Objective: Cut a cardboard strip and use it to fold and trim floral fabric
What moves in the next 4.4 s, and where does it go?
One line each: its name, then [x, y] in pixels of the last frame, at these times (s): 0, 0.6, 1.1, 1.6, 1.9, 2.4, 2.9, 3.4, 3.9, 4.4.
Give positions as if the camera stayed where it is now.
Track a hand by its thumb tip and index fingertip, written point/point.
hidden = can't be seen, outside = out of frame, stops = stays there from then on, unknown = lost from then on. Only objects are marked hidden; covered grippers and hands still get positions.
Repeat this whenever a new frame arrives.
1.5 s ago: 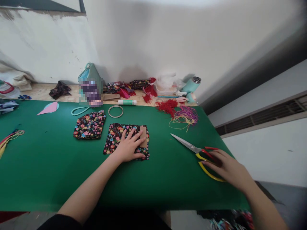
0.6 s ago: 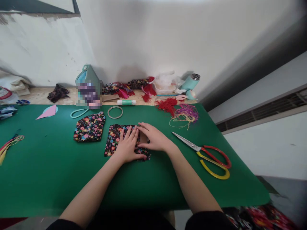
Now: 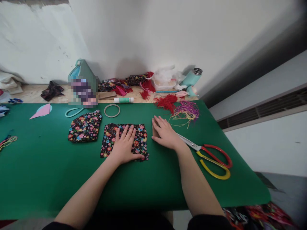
brown cardboard strip: [155, 130] [155, 126] [156, 122] [156, 122] [156, 122] [156, 122] [156, 122] [156, 122] [155, 128] [157, 125]
right hand: [153, 136]/[151, 121] [143, 129]/[142, 127] [146, 129]/[141, 128] [144, 132]/[144, 119] [144, 133]/[143, 120] [146, 132]/[144, 121] [148, 128]/[147, 122] [150, 129]/[150, 121] [150, 128]/[150, 124] [155, 128]/[157, 120]

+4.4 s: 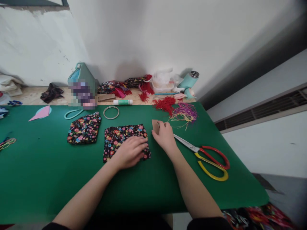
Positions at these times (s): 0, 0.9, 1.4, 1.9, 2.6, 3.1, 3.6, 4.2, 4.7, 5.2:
brown cardboard strip: [155, 127] [148, 128] [147, 128] [151, 124] stops
black floral fabric piece: [126, 141] [129, 143] [128, 147] [129, 147] [129, 149] [129, 153] [130, 150] stops
left hand: [143, 154]/[150, 146] [143, 150]/[140, 132] [146, 149]/[137, 132] [142, 149]/[137, 133] [134, 139]/[129, 126] [131, 136]/[125, 125] [135, 140]/[136, 133] [140, 160]/[141, 135] [138, 140]/[140, 134] [139, 143]/[138, 130]
right hand: [153, 130]/[156, 122] [149, 132]/[149, 127] [149, 132]/[148, 126] [149, 128]/[149, 125] [143, 135]/[139, 133] [143, 143]/[132, 137] [148, 141]/[148, 140] [150, 152]/[155, 154] [150, 158]/[157, 161] [147, 156]/[159, 160]

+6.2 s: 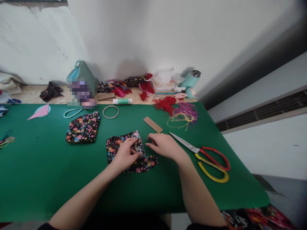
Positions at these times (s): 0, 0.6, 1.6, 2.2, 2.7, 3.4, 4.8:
left hand: [139, 153]/[140, 139] [137, 155]/[137, 139] [135, 146]/[138, 135] stops
right hand: [148, 144]/[149, 142] [140, 146]/[136, 135] [142, 144]/[138, 131] [141, 144]/[136, 131] [141, 145]/[136, 131] [141, 146]/[136, 131] [141, 145]/[139, 134]

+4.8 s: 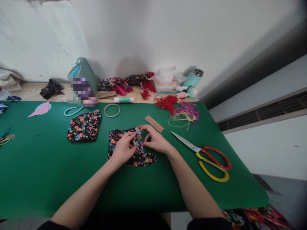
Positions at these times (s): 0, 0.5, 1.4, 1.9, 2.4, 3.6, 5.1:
right hand: [142, 144]/[140, 133] [141, 145]/[138, 125] [142, 152]/[135, 128] [144, 148]/[137, 126] stops

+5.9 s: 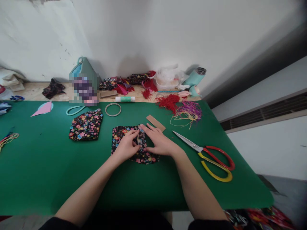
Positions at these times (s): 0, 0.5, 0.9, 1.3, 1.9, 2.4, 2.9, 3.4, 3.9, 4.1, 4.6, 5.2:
red and yellow handled scissors: [201, 150] [201, 150] [201, 151] [228, 179] [164, 192] [157, 189] [156, 187] [155, 185] [157, 183] [157, 183] [157, 183] [169, 200]
right hand: [144, 149]/[139, 126] [204, 154]/[203, 141] [212, 165]/[209, 159] [221, 185]/[207, 187] [175, 189]/[162, 218] [168, 187]/[153, 215] [168, 186]/[154, 211] [166, 184]/[152, 207] [167, 182]/[154, 206] [168, 183]/[155, 206] [166, 182]/[152, 201] [170, 219]/[168, 209]

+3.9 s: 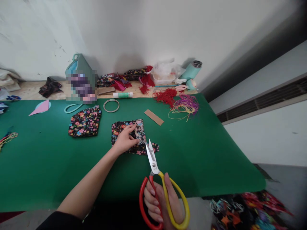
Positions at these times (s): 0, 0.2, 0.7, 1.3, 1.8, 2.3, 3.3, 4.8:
red and yellow handled scissors: [156, 172] [156, 172] [156, 172] [168, 189] [167, 177] [161, 170] [160, 167] [159, 165]
right hand: [166, 172]/[154, 194] [167, 172]/[154, 194] [165, 171]/[151, 190] [169, 205]/[167, 197] [168, 190]/[177, 180] [160, 182]/[169, 173] [158, 177]/[169, 169] [156, 176]/[166, 168]

